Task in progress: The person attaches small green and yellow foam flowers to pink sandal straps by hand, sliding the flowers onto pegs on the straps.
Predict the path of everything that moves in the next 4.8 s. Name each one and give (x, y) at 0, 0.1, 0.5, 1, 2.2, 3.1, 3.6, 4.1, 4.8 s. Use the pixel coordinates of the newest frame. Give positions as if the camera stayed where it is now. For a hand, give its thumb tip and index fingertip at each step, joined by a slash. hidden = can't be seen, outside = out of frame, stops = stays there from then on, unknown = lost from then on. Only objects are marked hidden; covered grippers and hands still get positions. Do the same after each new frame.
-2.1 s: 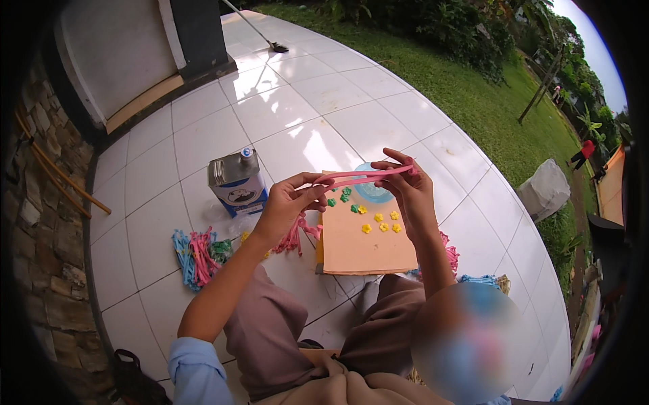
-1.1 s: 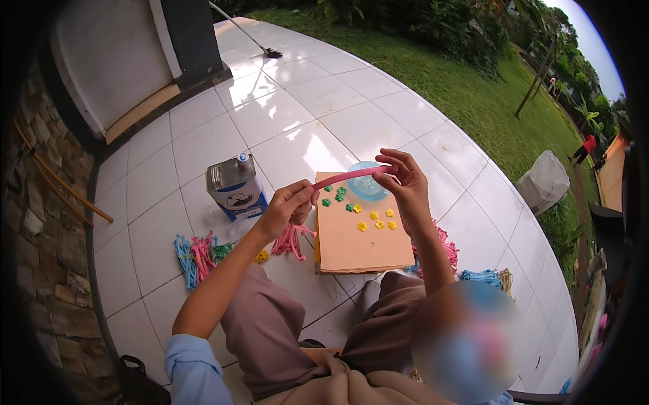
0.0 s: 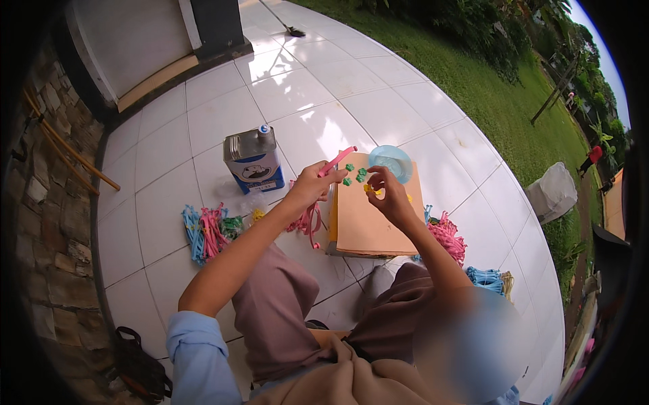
pink sandal strap: (333, 163) (337, 165) (337, 163) (328, 165) (325, 150) (355, 158) (354, 155) (344, 149) (331, 173)
green foam flower: (370, 188) (370, 188) (370, 188) (370, 188) (348, 164) (364, 156) (363, 152) (358, 143) hidden
yellow foam flower: (367, 188) (361, 184) (358, 184) hidden (376, 206) stops
left hand: (346, 169)/(332, 180) (355, 175)/(336, 180) (356, 176)/(335, 177) (325, 165)/(329, 179) (340, 158)/(326, 163) (351, 158)/(360, 160) (350, 156)/(357, 161) (337, 145)/(342, 146) (317, 168)/(333, 145)
right hand: (369, 196)/(370, 175) (362, 193)/(364, 167) (359, 190)/(355, 172) (375, 204)/(374, 191) (353, 160)/(363, 135) (371, 148)/(388, 125) (364, 153)/(381, 124) (369, 145)/(381, 121) (339, 167)/(331, 168)

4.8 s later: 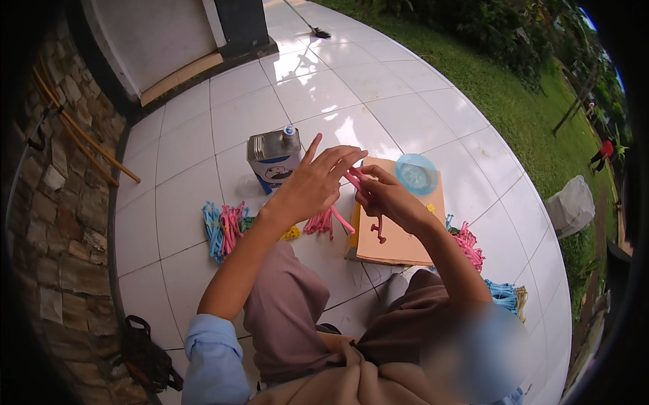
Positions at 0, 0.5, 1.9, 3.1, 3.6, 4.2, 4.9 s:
pink sandal strap: (355, 180) (334, 168) (330, 169) (333, 174) (292, 160) (212, 189) (221, 222)
yellow foam flower: (397, 215) (397, 215) (369, 164) (367, 177) (328, 156) (235, 193) (225, 232)
left hand: (341, 174)/(358, 152) (333, 165)/(331, 164) (358, 173)/(335, 174) (360, 179)/(331, 182) (304, 172)/(287, 136) (217, 174)/(208, 178) (289, 203)/(286, 195)
right hand: (363, 175)/(355, 175) (398, 174)/(402, 165) (377, 161)/(393, 149) (367, 177)/(373, 153) (325, 151)/(329, 135) (249, 184)/(252, 177) (318, 209)/(322, 203)

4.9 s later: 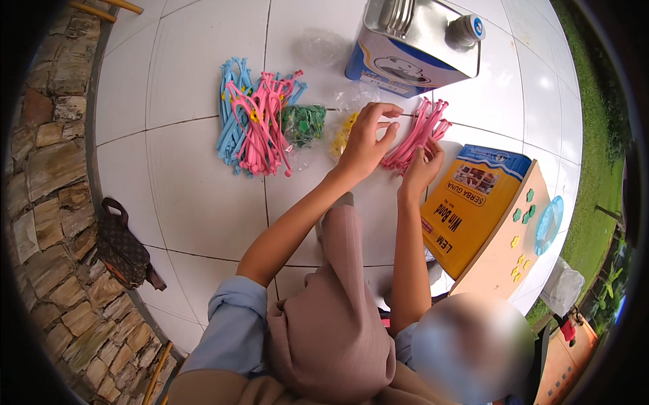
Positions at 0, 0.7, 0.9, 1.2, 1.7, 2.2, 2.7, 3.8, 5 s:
pink sandal strap: hidden hidden hidden hidden hidden (451, 164) (602, 228) (567, 329) (523, 238)
pink sandal strap: hidden hidden hidden hidden hidden hidden (529, 247) (501, 341) (448, 285)
left hand: (390, 123)/(391, 106) (415, 141)/(411, 134) (409, 143)/(406, 139) (390, 148)/(383, 126) (405, 154)/(416, 136) (424, 156)/(439, 138) (602, 219)/(600, 181) (577, 318)/(578, 293) (533, 241)/(518, 240)
right hand: (416, 143)/(424, 135) (413, 152)/(434, 148) (404, 159)/(423, 151) (396, 156)/(414, 156) (408, 156)/(425, 158) (440, 170)/(466, 168) (585, 254)/(610, 235) unknown

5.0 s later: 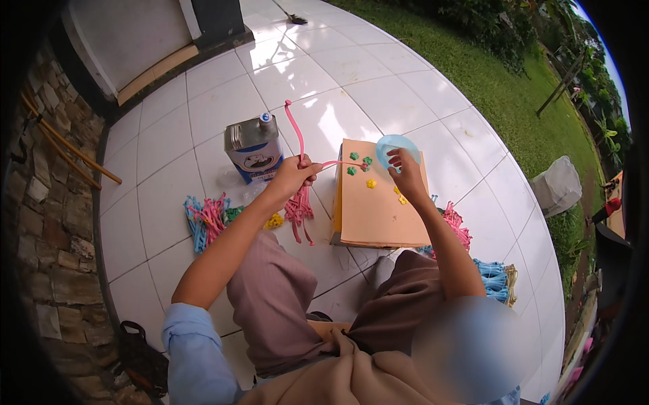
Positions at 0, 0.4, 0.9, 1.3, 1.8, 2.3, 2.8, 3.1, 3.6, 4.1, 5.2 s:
yellow foam flower: (371, 183) (371, 184) (342, 160) (338, 154) (352, 141) (356, 139) (354, 140) (344, 133) (328, 122) (314, 113) hidden
pink sandal strap: (307, 166) (305, 163) (317, 156) (316, 153) (326, 152) (335, 149) (337, 152) (338, 155) (331, 152) (295, 133) (329, 158)
pink sandal strap: (300, 218) (306, 203) (319, 209) (321, 215) (271, 192) (273, 192) (319, 214) (274, 190) (322, 211) (322, 205) hidden
left hand: (321, 163)/(304, 169) (317, 160)/(301, 165) (338, 155)/(317, 160) (330, 148)/(316, 157) (337, 151)/(324, 154) (344, 153)/(328, 158) (340, 156)/(325, 164) (342, 156)/(332, 161) (334, 159)/(321, 161) (313, 127)/(304, 133) (327, 166)/(322, 160)
right hand: (389, 168)/(391, 152) (371, 189)/(365, 172) (342, 169)/(347, 136) (350, 159)/(355, 138) (361, 139)/(382, 118) (363, 137)/(385, 119) (360, 142)/(383, 115) (358, 152)/(358, 120) (348, 153)/(354, 128) (319, 185)/(330, 169) (355, 144)/(352, 122)

